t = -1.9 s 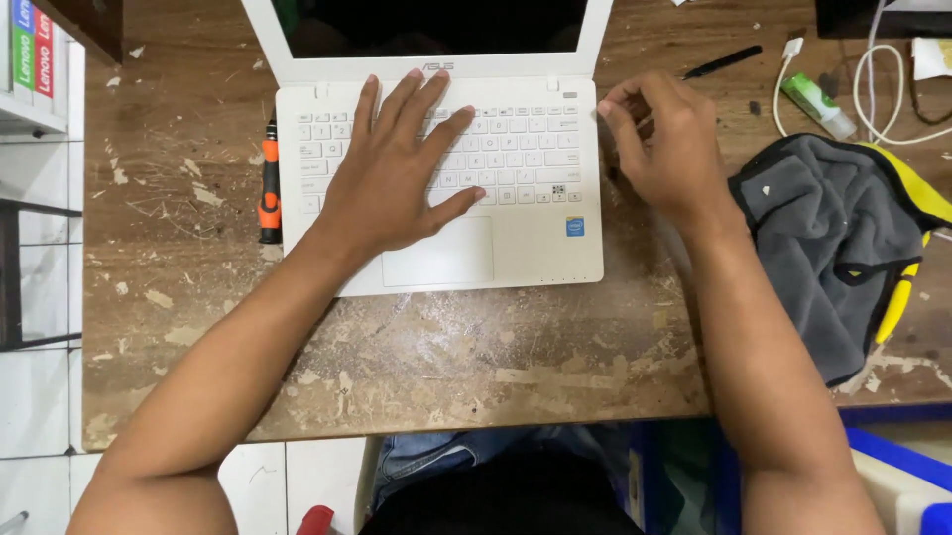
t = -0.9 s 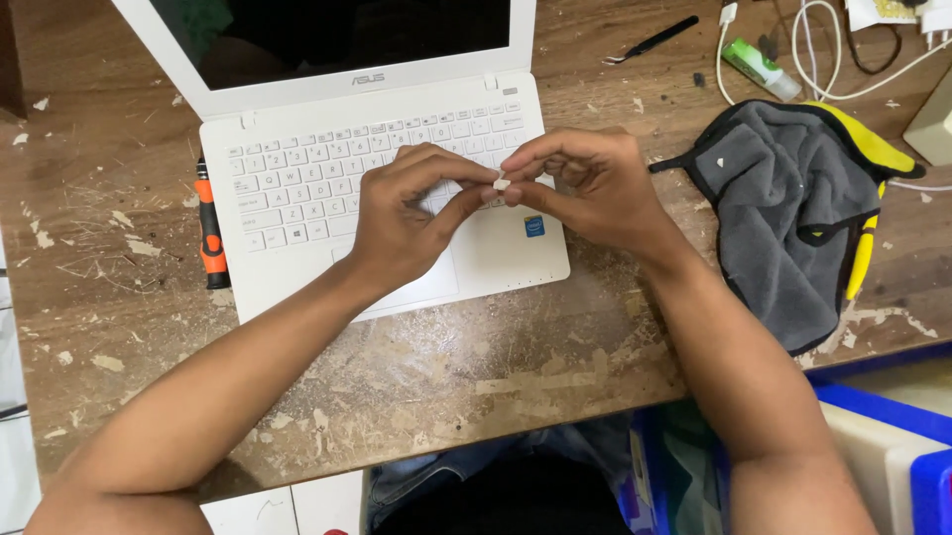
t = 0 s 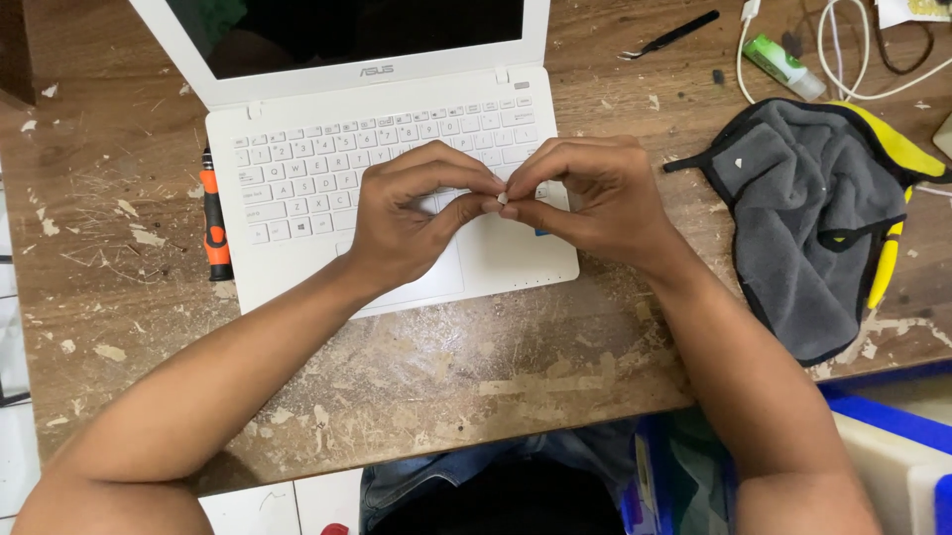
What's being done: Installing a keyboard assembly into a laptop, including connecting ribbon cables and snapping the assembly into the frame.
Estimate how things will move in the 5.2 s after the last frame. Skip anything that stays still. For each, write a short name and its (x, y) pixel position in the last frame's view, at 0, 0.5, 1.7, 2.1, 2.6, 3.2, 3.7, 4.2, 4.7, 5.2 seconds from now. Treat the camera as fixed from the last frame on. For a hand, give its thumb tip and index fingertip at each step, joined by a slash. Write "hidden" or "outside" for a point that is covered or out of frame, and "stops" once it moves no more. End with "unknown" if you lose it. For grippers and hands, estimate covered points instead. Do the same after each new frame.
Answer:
small white arrow keycap: (503, 198) (496, 194) (508, 183) (536, 321) (538, 320) (531, 304) (516, 198) (520, 192) (493, 191) (494, 191)
black curved tweezers: (674, 34) (674, 34) (674, 34) (674, 34) (674, 34) (674, 34) (674, 34) (674, 34) (656, 32) (567, 183)
left hand: (501, 196)/(503, 186) (494, 200)/(500, 183) (502, 187)/(506, 177) (490, 170)/(494, 163) (502, 179)/(503, 173) (513, 198)/(514, 192) (509, 214)/(518, 186) (505, 213)/(517, 196) (491, 197)/(503, 188) (491, 196)/(503, 188)
right hand: (498, 210)/(504, 195) (495, 204)/(501, 195) (519, 186)/(512, 185) (546, 307)/(535, 293) (556, 324)/(531, 320) (541, 304)/(532, 304) (518, 215)/(526, 177) (551, 152)/(552, 142) (607, 82)/(604, 81) (535, 199)/(544, 182)

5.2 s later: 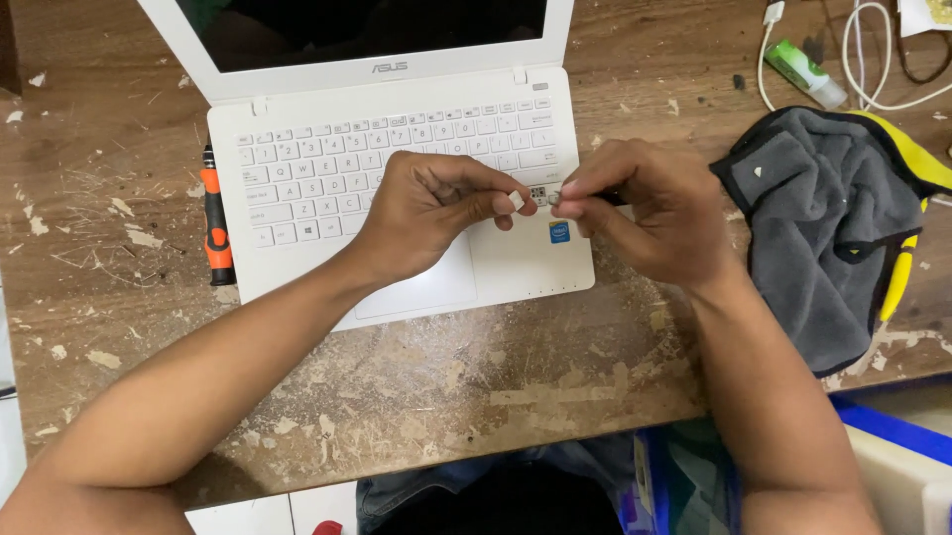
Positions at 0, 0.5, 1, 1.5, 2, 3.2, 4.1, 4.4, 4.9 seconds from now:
black curved tweezers: (601, 196) (588, 212) (583, 215) (593, 208) (587, 209) (599, 219) stops
left hand: (513, 205)/(524, 196) (516, 213)/(526, 201) (514, 204)/(525, 197) (515, 216)/(517, 190) (515, 216)/(511, 195) (512, 219)/(514, 194) stops
right hand: (559, 208)/(570, 191) (541, 218)/(551, 212) (548, 209)/(557, 214) (538, 211)/(547, 201) (546, 203)/(556, 207) (545, 207)/(557, 212) (547, 206)/(558, 215) (541, 211)/(553, 217) (541, 214)/(552, 217)

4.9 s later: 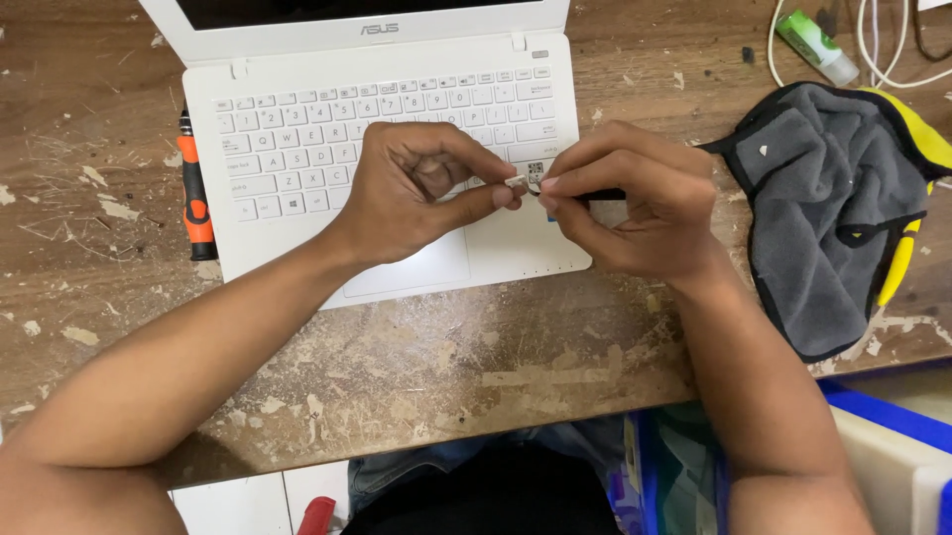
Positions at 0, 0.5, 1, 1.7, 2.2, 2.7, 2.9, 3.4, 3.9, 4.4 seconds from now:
small white arrow keycap: (515, 181) (519, 184) (516, 191) (516, 186) (514, 171) (523, 166) stops
black curved tweezers: (597, 195) (598, 195) (595, 198) (613, 189) (621, 216) hidden hidden hidden (632, 250) (632, 250)
left hand: (511, 197)/(512, 175) (512, 198)/(515, 181) (512, 211)/(507, 193) (515, 202)/(504, 146) (515, 189)/(498, 150) (514, 188)/(504, 147) (520, 198)/(506, 150) (518, 175)/(514, 150) (519, 174)/(527, 158) (515, 168)/(524, 162)
right hand: (538, 187)/(549, 189) (539, 188)/(549, 190) (533, 196)/(548, 196) (557, 180)/(571, 185) (606, 140)/(607, 134) (508, 189)/(518, 173) (509, 189)/(521, 173) (532, 169)/(538, 154) (524, 174)/(530, 156) (529, 169)/(527, 157)

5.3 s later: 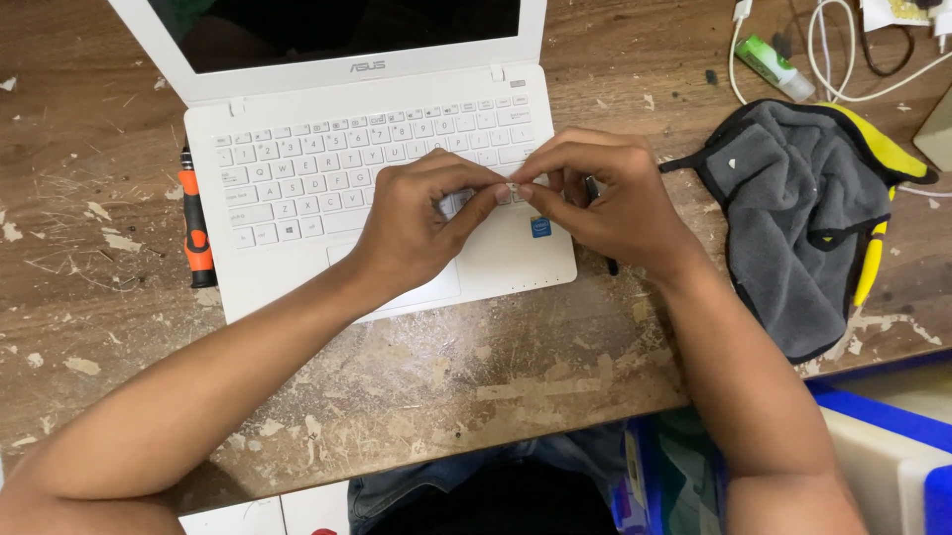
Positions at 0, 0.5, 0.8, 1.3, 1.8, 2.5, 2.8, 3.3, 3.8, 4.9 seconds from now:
left hand: (498, 188)/(508, 184) (490, 205)/(496, 194) (492, 209)/(495, 196) (493, 209)/(499, 192) (494, 210)/(501, 196) (494, 212)/(507, 196) (490, 221)/(512, 195) (488, 235)/(507, 205) (494, 228)/(505, 195) (501, 226)/(501, 172)
right hand: (522, 185)/(512, 181) (535, 185)/(518, 180) (532, 184)/(523, 187) (536, 180)/(534, 179) (529, 186)/(524, 184) (553, 186)/(539, 193) (550, 191)/(536, 198) (535, 181)/(530, 172) (518, 190)/(524, 183) (529, 166)/(531, 162)

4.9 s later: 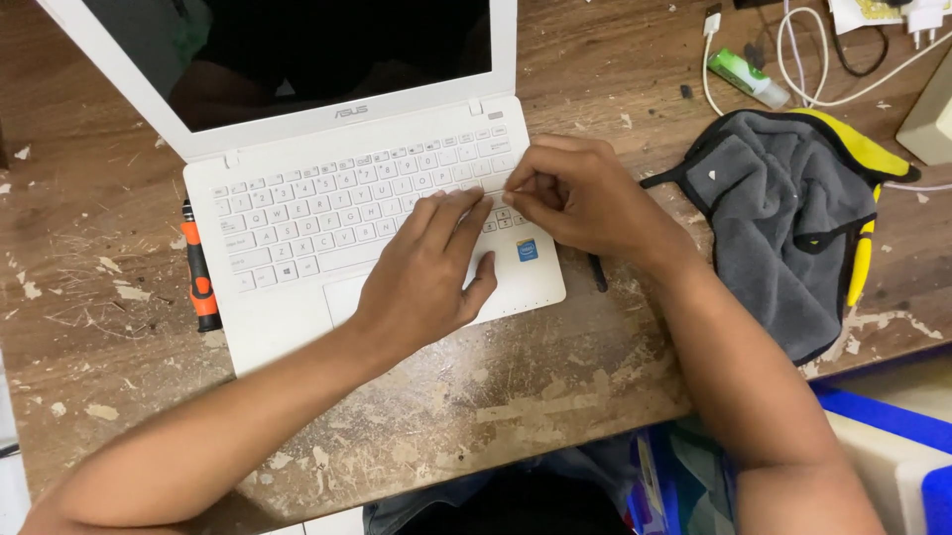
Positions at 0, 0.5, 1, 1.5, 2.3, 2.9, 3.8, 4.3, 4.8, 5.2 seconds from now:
left hand: (489, 254)/(485, 204) (481, 252)/(464, 200) (476, 245)/(468, 205) (470, 248)/(462, 218) (459, 250)/(462, 229) (464, 243)/(462, 228) (464, 224)/(457, 226) (470, 222)/(454, 230) (448, 221)/(445, 211) (455, 233)/(453, 201)
right hand: (511, 197)/(512, 193) (511, 228)/(505, 226) (509, 231)/(495, 218) (494, 213)/(497, 213) (498, 207)/(495, 208) (490, 226)/(486, 216) (492, 234)/(482, 216) (486, 238)/(479, 218) (485, 226)/(479, 224) (484, 227)/(477, 225)

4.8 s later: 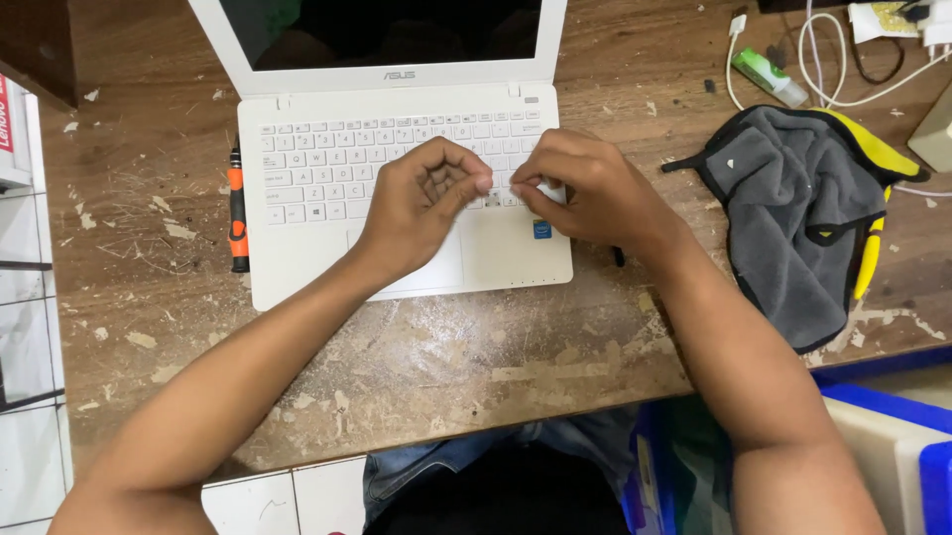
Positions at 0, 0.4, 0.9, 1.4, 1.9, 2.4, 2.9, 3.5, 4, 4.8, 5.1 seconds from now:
white square keycap: (489, 184) (490, 186) (504, 191) hidden hidden hidden hidden (473, 157) stops
yellow toothbrush: (869, 260) (869, 260) (869, 260) (869, 260) (869, 260) (874, 235) (700, 220) (540, 176) stops
left hand: (488, 179)/(485, 170) (492, 193)/(493, 161) (497, 189)/(503, 173) (500, 192)/(508, 181) (512, 206)/(511, 193) (513, 213)/(516, 199) (500, 186)/(502, 173) (470, 149)/(468, 143) (474, 154)/(471, 145) (464, 152)/(473, 137) (460, 151)/(473, 133)
right hand: (519, 191)/(514, 187) (517, 193)/(512, 188) (518, 194)/(514, 191) (553, 168)/(553, 166) (729, 165)/(740, 175) (852, 259)/(882, 245) (737, 173)/(716, 215) (548, 127)/(584, 161) (551, 135)/(586, 168) stops

